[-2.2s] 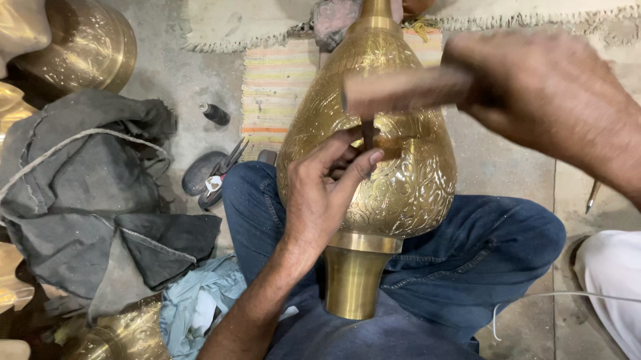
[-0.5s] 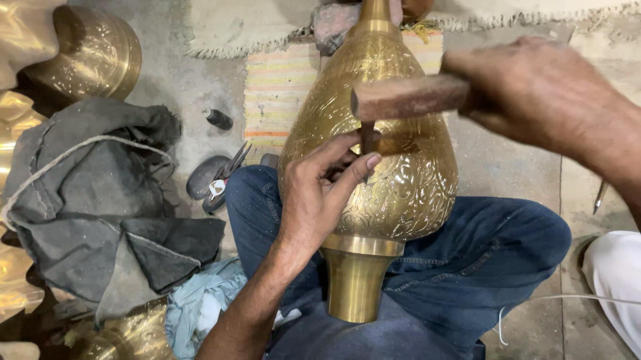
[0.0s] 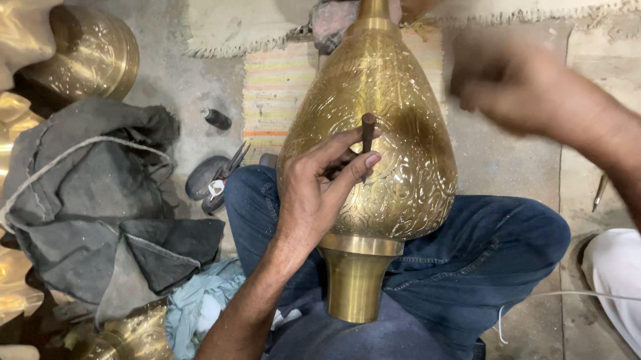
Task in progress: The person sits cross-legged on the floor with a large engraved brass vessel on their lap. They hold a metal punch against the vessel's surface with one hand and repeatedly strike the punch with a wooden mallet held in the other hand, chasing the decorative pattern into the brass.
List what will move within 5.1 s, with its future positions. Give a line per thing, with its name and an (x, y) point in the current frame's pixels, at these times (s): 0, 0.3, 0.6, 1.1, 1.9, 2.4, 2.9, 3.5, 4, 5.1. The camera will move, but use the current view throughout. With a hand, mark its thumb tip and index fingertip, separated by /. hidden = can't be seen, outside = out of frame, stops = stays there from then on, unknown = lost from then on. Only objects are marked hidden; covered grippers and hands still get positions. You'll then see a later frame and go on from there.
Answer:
wooden stick mallet: (476, 62) (507, 57) (532, 52) (472, 98) (497, 84) (475, 115) (465, 153) (488, 148) (530, 122) (491, 151)
metal punch: (367, 141) (367, 140) (367, 140) (370, 140) (371, 143) (368, 148) (390, 158) (392, 154) (392, 156) (390, 159)
left hand: (374, 161)/(366, 135) (375, 162)/(368, 133) (374, 161)/(367, 134) (375, 159)/(367, 132) (372, 160)/(367, 134) (371, 162)/(367, 138) (382, 183)/(385, 154) (382, 178)/(392, 150) (380, 181)/(389, 152) (383, 181)/(389, 155)
right hand: (447, 108)/(454, 83) (461, 75)/(462, 74) (489, 32)/(489, 32) (483, 99)/(481, 80) (477, 123)/(494, 104) (479, 130)/(489, 102) (464, 166)/(476, 147) (481, 161)/(490, 134) (485, 157)/(507, 141) (480, 151)/(496, 144)

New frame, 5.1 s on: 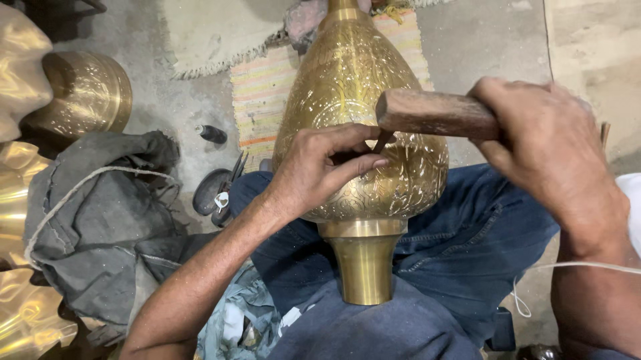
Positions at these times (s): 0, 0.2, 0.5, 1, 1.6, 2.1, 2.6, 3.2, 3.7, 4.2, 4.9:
wooden stick mallet: (481, 118) (469, 116) (479, 115) (497, 100) (507, 81) (512, 83) (506, 80) (475, 116) (477, 110) (517, 74) (487, 92)
right hand: (470, 120)/(484, 111) (465, 133)/(477, 113) (474, 123)/(480, 105) (467, 110)/(494, 92) (466, 125)/(478, 118) (469, 117)/(483, 104) (472, 129)/(467, 106) (461, 128)/(467, 108) (470, 114)/(483, 100) (478, 97)/(506, 86) (466, 134)/(480, 103)

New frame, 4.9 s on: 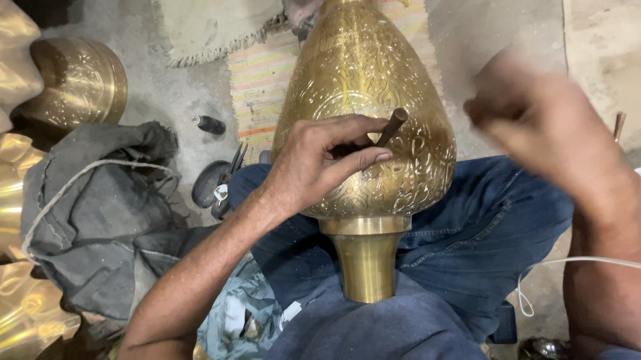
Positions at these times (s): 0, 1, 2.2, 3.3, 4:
wooden stick mallet: (498, 80) (493, 77) (524, 65) (491, 109) (559, 73)
right hand: (475, 125)/(491, 92) (481, 118)/(493, 95) (484, 119)/(490, 89) (485, 116)/(499, 97) (518, 52)/(519, 64)

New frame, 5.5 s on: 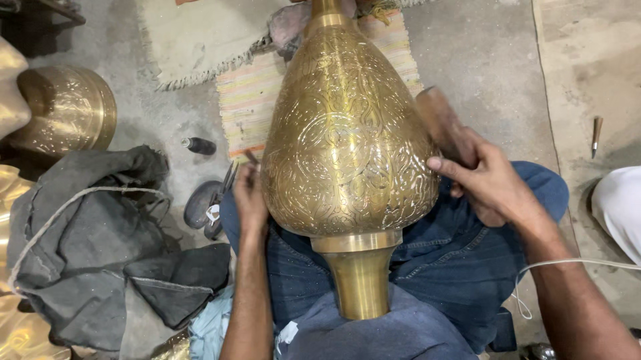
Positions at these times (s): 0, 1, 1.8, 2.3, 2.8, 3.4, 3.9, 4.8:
wooden stick mallet: (459, 150) (458, 136) (483, 111) (507, 92) (477, 117) (496, 83) (481, 79) (495, 74)
metal punch: (251, 160) (338, 152) (371, 152) (369, 158) (369, 157) (367, 153) (369, 144) (355, 132)
left hand: (256, 148)/(261, 152) (353, 169)/(345, 149) (374, 176)/(366, 146) (372, 181)/(364, 149) (373, 178)/(365, 146) (371, 177)/(363, 149) (371, 170)/(362, 141) (361, 152)/(359, 124)
right hand: (432, 165)/(440, 138) (461, 154)/(463, 117) (475, 121)/(476, 83) (482, 138)/(475, 110) (475, 127)/(484, 105) (470, 121)/(491, 100) (469, 123)/(476, 97) (468, 88)/(494, 71)

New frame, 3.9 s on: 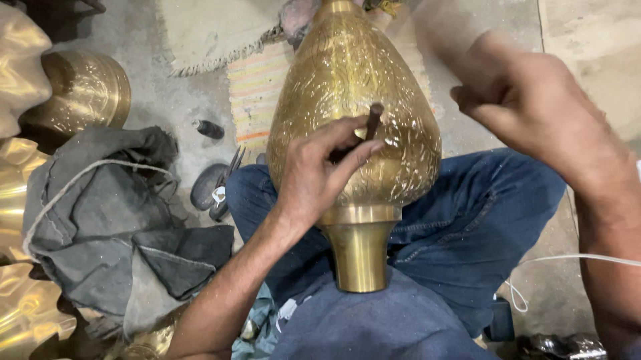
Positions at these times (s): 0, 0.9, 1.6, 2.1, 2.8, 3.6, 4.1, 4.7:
wooden stick mallet: (483, 65) (495, 58) (467, 127) (415, 102) (424, 70) (445, 88) (445, 98) (483, 55)
metal punch: (372, 126) (358, 116) (357, 156) (348, 163) (344, 156) (346, 162) (349, 163) (355, 154)
left hand: (373, 151)/(366, 124) (364, 135)/(363, 108) (364, 171)/(355, 150) (357, 161)/(341, 153) (359, 163)/(341, 153) (361, 163)/(345, 146) (362, 164)/(348, 148) (365, 166)/(348, 143)
right hand: (470, 109)/(478, 82) (469, 71)/(494, 55) (447, 137)/(451, 104) (429, 85)/(419, 62) (444, 84)/(437, 65) (453, 84)/(454, 65) (446, 107)/(448, 78) (447, 98)/(448, 81)

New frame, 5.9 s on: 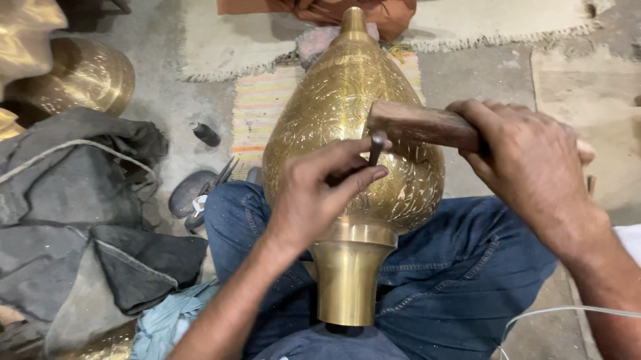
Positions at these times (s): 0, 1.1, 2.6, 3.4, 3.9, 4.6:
wooden stick mallet: (466, 132) (525, 92) (552, 87) (462, 164) (520, 135) (495, 156)
metal punch: (375, 152) (368, 158) (374, 156) (387, 157) (387, 159) (391, 162)
left hand: (373, 172)/(369, 145) (373, 180)/(368, 147) (374, 180)/(374, 145) (374, 181)/(383, 156) (376, 184)/(385, 158) (379, 187)/(392, 159)
right hand: (464, 145)/(464, 115) (478, 107)/(506, 88) (486, 125)/(507, 121) (467, 176)/(476, 157) (490, 140)/(516, 137) (490, 148)/(510, 144)

